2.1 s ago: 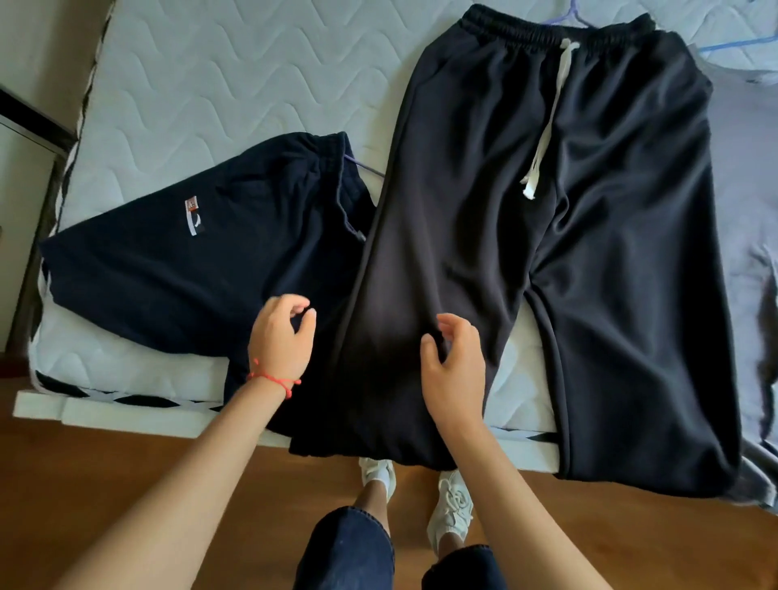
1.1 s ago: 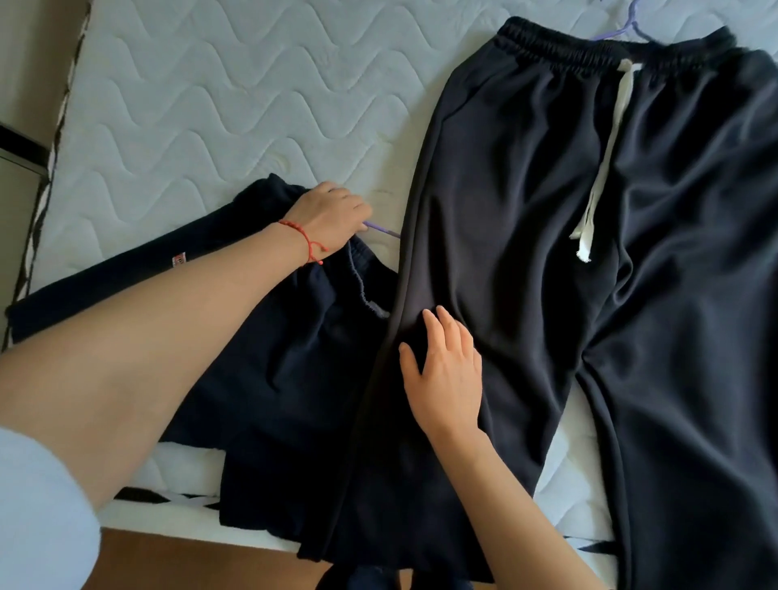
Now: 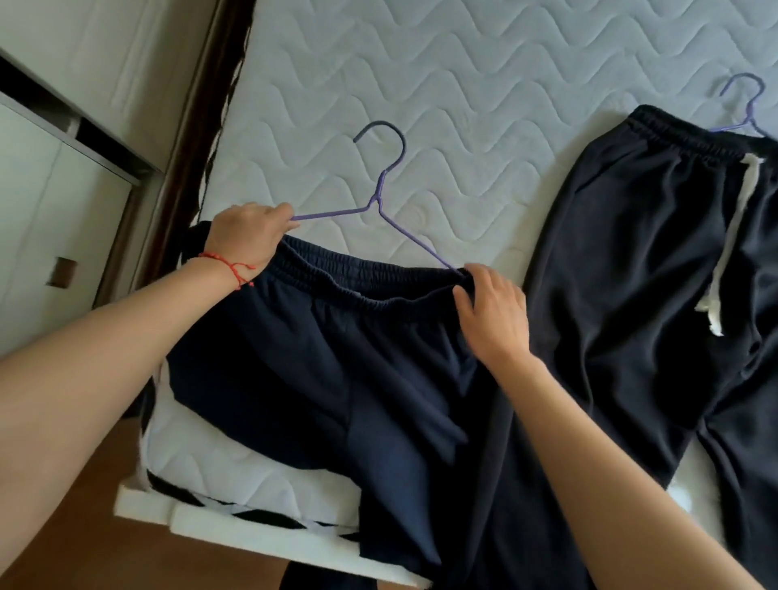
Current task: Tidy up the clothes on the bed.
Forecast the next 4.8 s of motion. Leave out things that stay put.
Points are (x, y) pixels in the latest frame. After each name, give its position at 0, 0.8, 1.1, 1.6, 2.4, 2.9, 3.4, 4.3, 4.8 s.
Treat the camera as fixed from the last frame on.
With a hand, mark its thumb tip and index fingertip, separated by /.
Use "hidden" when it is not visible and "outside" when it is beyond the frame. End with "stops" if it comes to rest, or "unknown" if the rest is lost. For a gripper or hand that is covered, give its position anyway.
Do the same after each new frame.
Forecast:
navy shorts on purple hanger: (340, 377) (354, 293) (364, 293) (367, 264) (356, 270) (334, 280) (355, 284) (342, 295) (363, 285)
left hand: (296, 219)/(273, 227) (320, 113)/(309, 116) (286, 150)/(280, 137) (283, 134)/(280, 122) (145, 304)/(136, 316) (136, 364)/(148, 346) (140, 363)/(147, 366) (223, 422)/(213, 421) (281, 547)/(269, 527)
right hand: (460, 285)/(469, 263) (507, 163)/(514, 164) (500, 170)/(511, 179) (470, 161)/(488, 128) (356, 346)/(366, 319) (286, 383)/(291, 380) (317, 445)/(303, 462) (356, 469)/(357, 488) outside

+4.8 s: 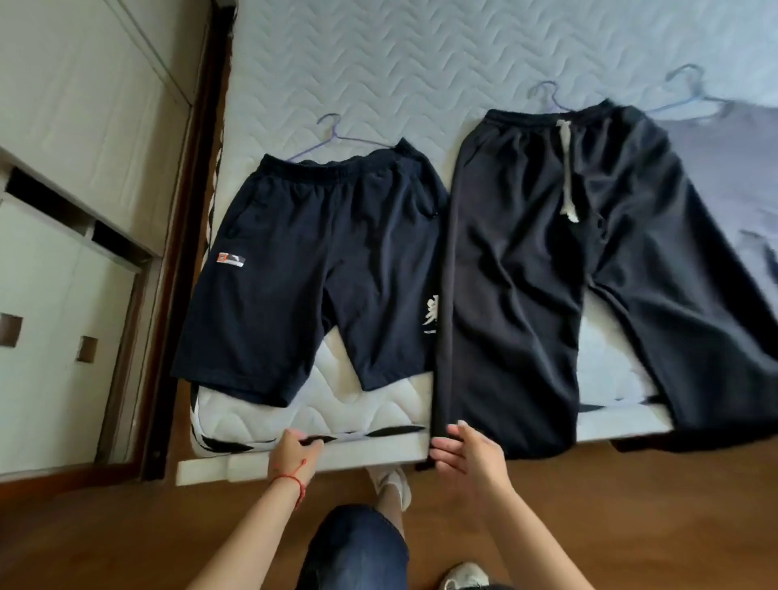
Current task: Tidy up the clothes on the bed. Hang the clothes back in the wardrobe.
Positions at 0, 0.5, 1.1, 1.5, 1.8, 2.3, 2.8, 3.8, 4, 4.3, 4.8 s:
gray-purple cat T-shirt on blue hanger: (735, 182) (735, 182) (735, 182) (735, 182) (735, 182) (735, 182) (735, 182) (735, 182) (735, 182) (734, 245) (749, 240)
left hand: (322, 442)/(309, 439) outside (649, 464)/(651, 480) outside outside outside outside outside (775, 99)/(756, 102) (746, 91)/(719, 110) (767, 91)/(740, 105)
right hand: (455, 422)/(444, 430) outside outside outside outside outside outside outside outside outside outside

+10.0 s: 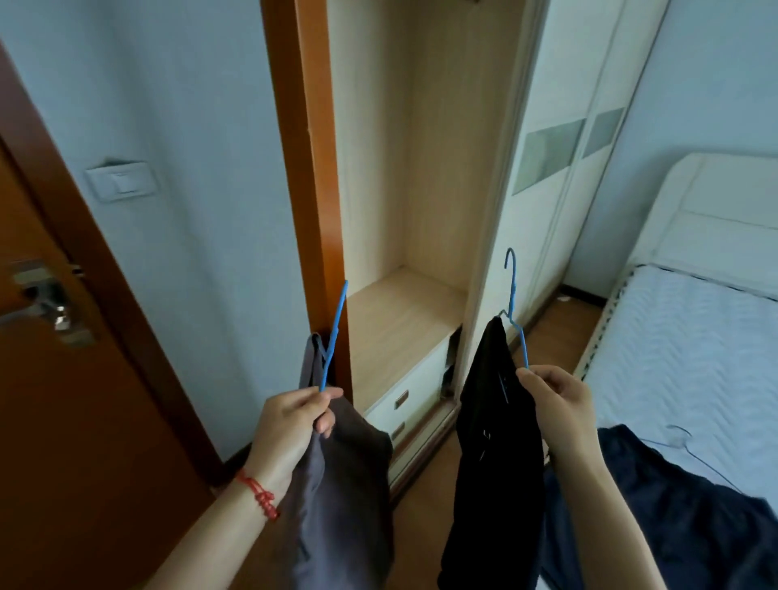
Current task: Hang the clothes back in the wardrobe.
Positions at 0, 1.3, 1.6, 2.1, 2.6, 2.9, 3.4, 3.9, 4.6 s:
gray-purple cat T-shirt on blue hanger: (340, 499) (514, 433) (499, 364) (466, 316) (425, 266) (423, 224) (417, 163) (413, 122) (396, 130)
black logo T-shirt on blue hanger: (496, 474) (625, 401) (570, 333) (527, 266) (513, 197) (496, 157) (475, 108) (463, 79) (442, 94)
left hand: (323, 391)/(340, 391) (530, 293)/(544, 303) (515, 236)/(526, 238) (479, 194)/(489, 184) (447, 153)/(450, 156) (439, 104)/(450, 111) (434, 50)/(442, 61) (427, 5)/(437, 14) (415, 29)/(424, 34)
right hand: (520, 368)/(510, 378) (653, 324)/(644, 330) (600, 271)/(592, 278) (546, 214)/(541, 219) (521, 152)/(516, 157) (504, 112)/(503, 114) (480, 55)/(477, 58) (462, 17)/(461, 17) (445, 48)/(440, 50)

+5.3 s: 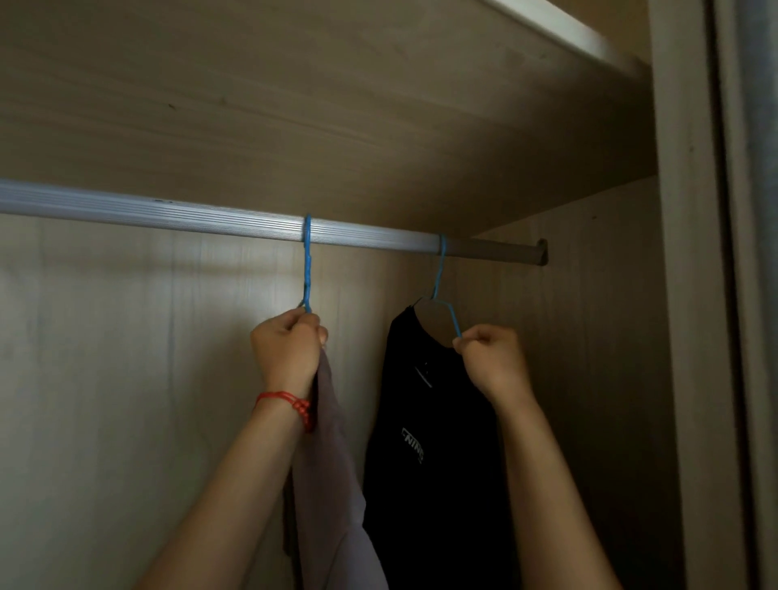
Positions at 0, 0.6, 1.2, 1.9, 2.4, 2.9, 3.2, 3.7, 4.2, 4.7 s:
gray-purple cat T-shirt on blue hanger: (328, 499) (313, 515) (360, 543) (360, 543) (360, 543) (360, 543) hidden hidden hidden hidden
black logo T-shirt on blue hanger: (435, 462) (438, 489) (438, 425) (438, 425) (438, 425) hidden hidden hidden hidden hidden
left hand: (317, 315)/(326, 321) (297, 312)/(312, 329) (299, 355)/(305, 334) outside unknown
right hand: (456, 342)/(454, 346) (458, 343)/(449, 344) (488, 367)/(485, 346) outside outside unknown

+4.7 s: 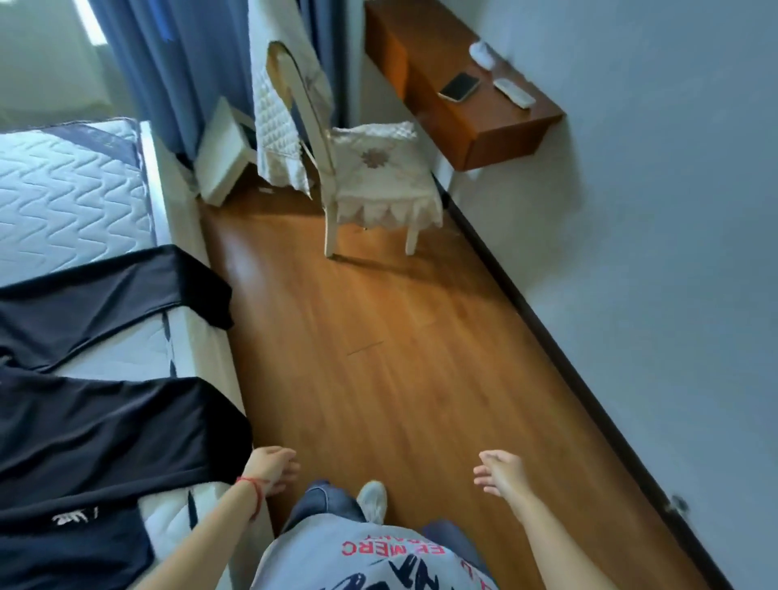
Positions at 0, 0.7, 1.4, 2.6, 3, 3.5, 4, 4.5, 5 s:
navy shorts on purple hanger: (67, 553) (67, 553) (67, 553) (67, 553) (67, 553) outside outside outside outside
black drawstring trousers on purple hanger: (85, 395) (85, 395) (85, 395) (85, 395) (53, 384) (58, 413) (51, 410) (41, 407) outside
left hand: (295, 454)/(300, 458) (210, 353)/(216, 351) (84, 384)/(88, 378) (1, 432)/outside (17, 431)/outside outside outside outside outside
right hand: (482, 458)/(477, 459) (330, 255)/(329, 258) (161, 248)/(159, 251) outside outside outside outside outside outside

